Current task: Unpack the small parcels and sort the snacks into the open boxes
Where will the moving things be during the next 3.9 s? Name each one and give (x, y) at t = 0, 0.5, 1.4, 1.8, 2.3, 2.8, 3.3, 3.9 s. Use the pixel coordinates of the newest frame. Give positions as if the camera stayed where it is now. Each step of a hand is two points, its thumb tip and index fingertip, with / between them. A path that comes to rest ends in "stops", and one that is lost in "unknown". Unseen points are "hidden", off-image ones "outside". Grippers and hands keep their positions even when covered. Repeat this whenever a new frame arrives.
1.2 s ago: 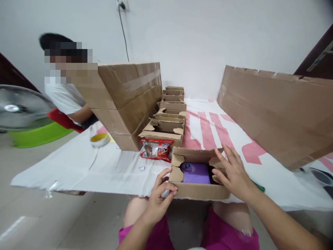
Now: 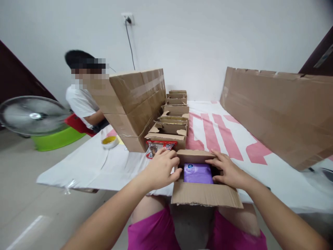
small brown cardboard box: (201, 179) (202, 177) (204, 177) (204, 176) (206, 175) (205, 174) (206, 174) (154, 172)
purple tissue pack: (198, 174) (198, 174) (198, 174) (197, 172) (198, 173) (199, 174) (199, 174) (220, 167)
left hand: (181, 169)/(177, 169) (188, 181)/(188, 169) (190, 188)/(189, 171) (192, 193)/(186, 179) (193, 193)/(187, 179) (193, 193)/(188, 180) (193, 191)/(189, 186) (133, 182)/(134, 182)
right hand: (214, 178)/(206, 161) (221, 168)/(210, 162) (240, 169)/(235, 172) (210, 180)/(208, 168) (210, 175)/(207, 174) (209, 170)/(207, 174) (208, 170)/(205, 171) (234, 166)/(233, 168)

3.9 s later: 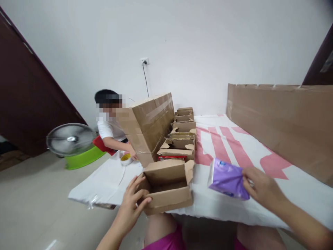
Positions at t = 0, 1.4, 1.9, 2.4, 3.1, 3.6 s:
small brown cardboard box: (166, 186) (163, 186) (164, 180) (166, 176) (171, 165) (177, 157)
purple tissue pack: (228, 179) (226, 156) (218, 190) stops
left hand: (148, 196)/(149, 196) (222, 173)/(208, 161) unknown
right hand: (244, 178)/(243, 181) (237, 157)/(234, 153) (229, 187)/(225, 182) stops

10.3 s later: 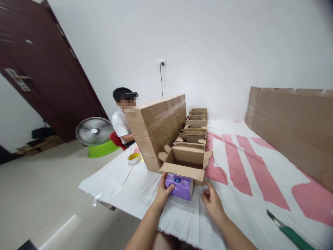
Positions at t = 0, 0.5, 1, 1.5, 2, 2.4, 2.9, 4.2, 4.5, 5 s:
left hand: (173, 183)/(166, 171) (173, 183)/(166, 171) (173, 183)/(167, 171) (173, 183)/(167, 171) (173, 184)/(167, 171) (173, 183)/(167, 171) (174, 185)/(167, 173) (166, 182)/(164, 176) (168, 182)/(167, 174) (168, 190)/(163, 182)
right hand: (203, 193)/(204, 182) (203, 194)/(204, 183) (203, 193)/(204, 183) (203, 194)/(204, 183) (203, 194)/(204, 183) (203, 194)/(204, 183) (201, 193)/(205, 182) (198, 200)/(197, 194) stops

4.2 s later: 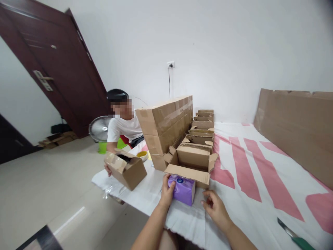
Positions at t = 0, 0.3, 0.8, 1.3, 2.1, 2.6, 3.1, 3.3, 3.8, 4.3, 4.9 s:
small taped cardboard parcel: (126, 169) (126, 169) (126, 169) (140, 175) (135, 178) (135, 178) (133, 180) (132, 181) (133, 182) (133, 183) (132, 196)
left hand: (173, 181)/(171, 175) (175, 181)/(173, 174) (176, 189)/(170, 180) (134, 168)/(136, 159) (127, 175)/(130, 170) (132, 187)/(136, 170) (126, 190)/(127, 177) (126, 188)/(127, 162) (123, 188)/(131, 171) (123, 188)/(130, 173) (120, 207)/(127, 191)
right hand: (204, 201)/(203, 195) (204, 201)/(203, 197) (204, 199)/(203, 197) (204, 200)/(202, 198) (203, 202)/(202, 198) (195, 209)/(194, 197) (198, 218)/(196, 206) (195, 225)/(192, 213) (194, 236)/(190, 225) (165, 233)/(161, 208) (134, 236)/(151, 191)

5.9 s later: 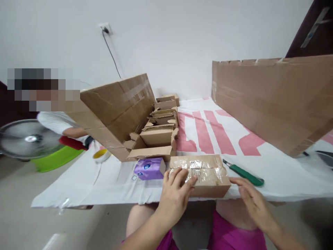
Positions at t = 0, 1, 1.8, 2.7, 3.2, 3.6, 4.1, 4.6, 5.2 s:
green utility knife: (243, 173) (191, 164) (204, 167) (231, 160) (219, 171) stops
left hand: (190, 186)/(197, 178) (183, 191)/(189, 185) (183, 189)/(189, 184) (183, 190)/(189, 185) (183, 190)/(189, 185) (182, 191)/(189, 185) (184, 190)/(189, 182) stops
right hand: (238, 186)/(230, 179) (207, 166)/(193, 161) (225, 169)/(212, 168) (237, 162)/(234, 157) (225, 155)/(223, 146) (199, 159)/(195, 160) (199, 171)/(199, 175) (202, 172)/(202, 176) (203, 174)/(201, 178)

